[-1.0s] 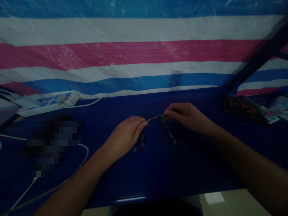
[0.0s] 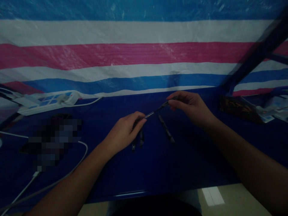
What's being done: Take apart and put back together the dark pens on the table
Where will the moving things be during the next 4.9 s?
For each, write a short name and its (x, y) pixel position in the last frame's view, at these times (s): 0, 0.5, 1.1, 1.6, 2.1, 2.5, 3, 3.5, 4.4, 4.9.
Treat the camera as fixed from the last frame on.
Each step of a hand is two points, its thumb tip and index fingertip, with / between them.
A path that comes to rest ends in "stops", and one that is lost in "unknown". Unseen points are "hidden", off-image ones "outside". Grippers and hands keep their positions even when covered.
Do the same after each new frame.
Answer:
dark pen with grey grip: (155, 112) (157, 109) (155, 117) (154, 124) (153, 121) (151, 120) (152, 120) (153, 125) (152, 123) (152, 122)
left hand: (146, 120)/(147, 119) (146, 119)/(146, 119) (147, 122)/(150, 124) (151, 130)/(151, 131) (150, 126)/(145, 127) (149, 126)/(147, 125) (149, 126)/(147, 126) (151, 128)/(148, 129) (150, 126)/(146, 130) (153, 128)/(146, 131)
right hand: (168, 102)/(167, 100) (173, 94)/(174, 95) (161, 111)/(168, 114) (158, 115)/(165, 120) (157, 122)/(158, 112) (159, 120)/(153, 111) (160, 118)/(155, 110) (160, 114)/(156, 106) (157, 115)/(160, 113) (158, 113)/(158, 114)

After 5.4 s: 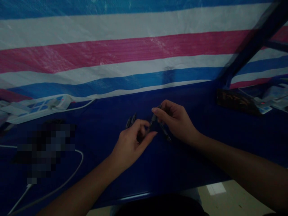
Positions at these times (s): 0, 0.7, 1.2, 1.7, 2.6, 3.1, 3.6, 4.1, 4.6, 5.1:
dark pen with grey grip: (150, 127) (155, 129) (156, 128) (155, 128) (157, 128) stops
dark pen with grey grip: (131, 126) (131, 126) (131, 126) (131, 126) (131, 126) (133, 128) (132, 128) (133, 124) (147, 128) (151, 126)
left hand: (154, 135)/(151, 127) (164, 154)/(160, 149) (162, 151)/(161, 148) (160, 151)/(161, 146) (147, 131)/(142, 132) (136, 127)/(130, 132) (136, 126)/(130, 132) (138, 122)/(134, 128) (148, 132)/(147, 135) (152, 133)/(148, 136)
right hand: (150, 109)/(161, 116) (145, 121)/(155, 120) (146, 119)/(157, 120) (145, 124)/(152, 124) (154, 127)/(163, 131) unknown

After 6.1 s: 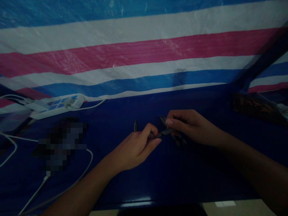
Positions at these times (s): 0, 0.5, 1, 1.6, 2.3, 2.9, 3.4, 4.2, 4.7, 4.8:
dark pen with grey grip: (162, 134) (156, 129) (156, 128) (155, 124) (156, 125) (157, 117) (157, 124) (154, 127) stops
left hand: (159, 139)/(156, 141) (154, 131)/(154, 132) (154, 130)/(153, 131) (151, 127)/(153, 130) (152, 127)/(155, 128) (150, 123)/(153, 126) (154, 129)/(157, 128) stops
right hand: (163, 127)/(171, 133) (163, 129)/(161, 121) (162, 125)/(160, 117) (164, 122)/(164, 120) (163, 120)/(167, 125) (172, 105)/(173, 103) (163, 120)/(166, 117) (165, 116)/(171, 120) (164, 117)/(168, 121) (163, 118)/(170, 125)

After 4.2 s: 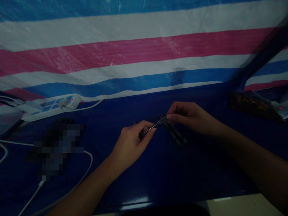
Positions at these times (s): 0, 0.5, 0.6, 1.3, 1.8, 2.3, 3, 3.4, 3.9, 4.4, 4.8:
dark pen with grey grip: (154, 126) (156, 125) (157, 126) (156, 126) (158, 127) (159, 128) (169, 135) (167, 133) (169, 137) (170, 136) (171, 125)
left hand: (154, 129)/(155, 127) (155, 129)/(156, 127) (155, 130)/(157, 128) (155, 128)/(157, 126) (156, 129)/(155, 127) (160, 137)/(158, 120) (175, 160)/(173, 153) (173, 159)/(172, 152) (175, 163)/(174, 155) (176, 162)/(176, 155) (175, 163)/(169, 153)
right hand: (166, 114)/(172, 119) (165, 116)/(168, 120) (164, 117)/(170, 124) (165, 117)/(171, 119) (164, 113)/(178, 129) (160, 124)/(165, 125) (160, 126)/(166, 126) (159, 126)/(163, 126) (159, 125)/(163, 126) (157, 128)/(163, 127) (162, 120)/(166, 120)

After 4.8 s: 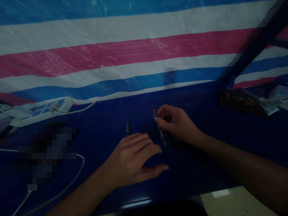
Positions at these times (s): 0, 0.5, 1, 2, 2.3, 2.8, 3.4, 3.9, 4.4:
dark pen with grey grip: hidden hidden (161, 132) (154, 132) stops
dark pen with grey grip: hidden hidden (166, 132) (158, 132) stops
dark pen with grey grip: (159, 125) (157, 128) (157, 133) (149, 133) stops
dark pen with grey grip: (128, 134) (128, 134) (128, 134) (139, 136) (142, 134) (146, 138) (153, 132) (156, 137) (158, 139)
left hand: (166, 162)/(160, 153) (163, 150)/(162, 147) (155, 143)/(157, 140) (143, 128)/(139, 137) (147, 128)/(145, 137) (157, 140)/(155, 141) (158, 136)/(152, 134) (156, 141)/(150, 146) (156, 150)/(145, 165)
right hand: (153, 121)/(158, 120) (154, 125)/(154, 123) (157, 127)/(159, 121) (156, 129)/(155, 124) (156, 129)/(156, 126) (147, 131)/(154, 142) (154, 119)/(170, 136) (151, 126)/(169, 138) (155, 143)/(167, 140)

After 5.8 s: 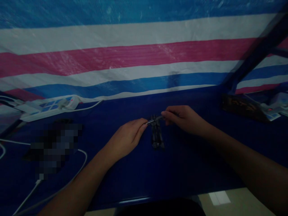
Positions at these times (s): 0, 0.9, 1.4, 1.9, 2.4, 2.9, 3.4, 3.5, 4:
dark pen with grey grip: (153, 121) (154, 115) (153, 118) (154, 122) (154, 123) (153, 124) (152, 124) (152, 124) (155, 129)
left hand: (147, 125)/(149, 127) (145, 122)/(148, 122) (148, 126)/(150, 125) (149, 128)/(153, 128) (150, 128)/(152, 127) (150, 128)/(152, 130) (150, 128)/(152, 126) (151, 128)/(152, 125) (155, 133)/(158, 132)
right hand: (161, 114)/(164, 120) (165, 107)/(165, 106) (163, 112)/(162, 109) (161, 115)/(165, 119) (161, 112)/(164, 118) (160, 116)/(166, 120) (158, 117)/(166, 121) (158, 114)/(169, 122) (161, 110)/(158, 114)

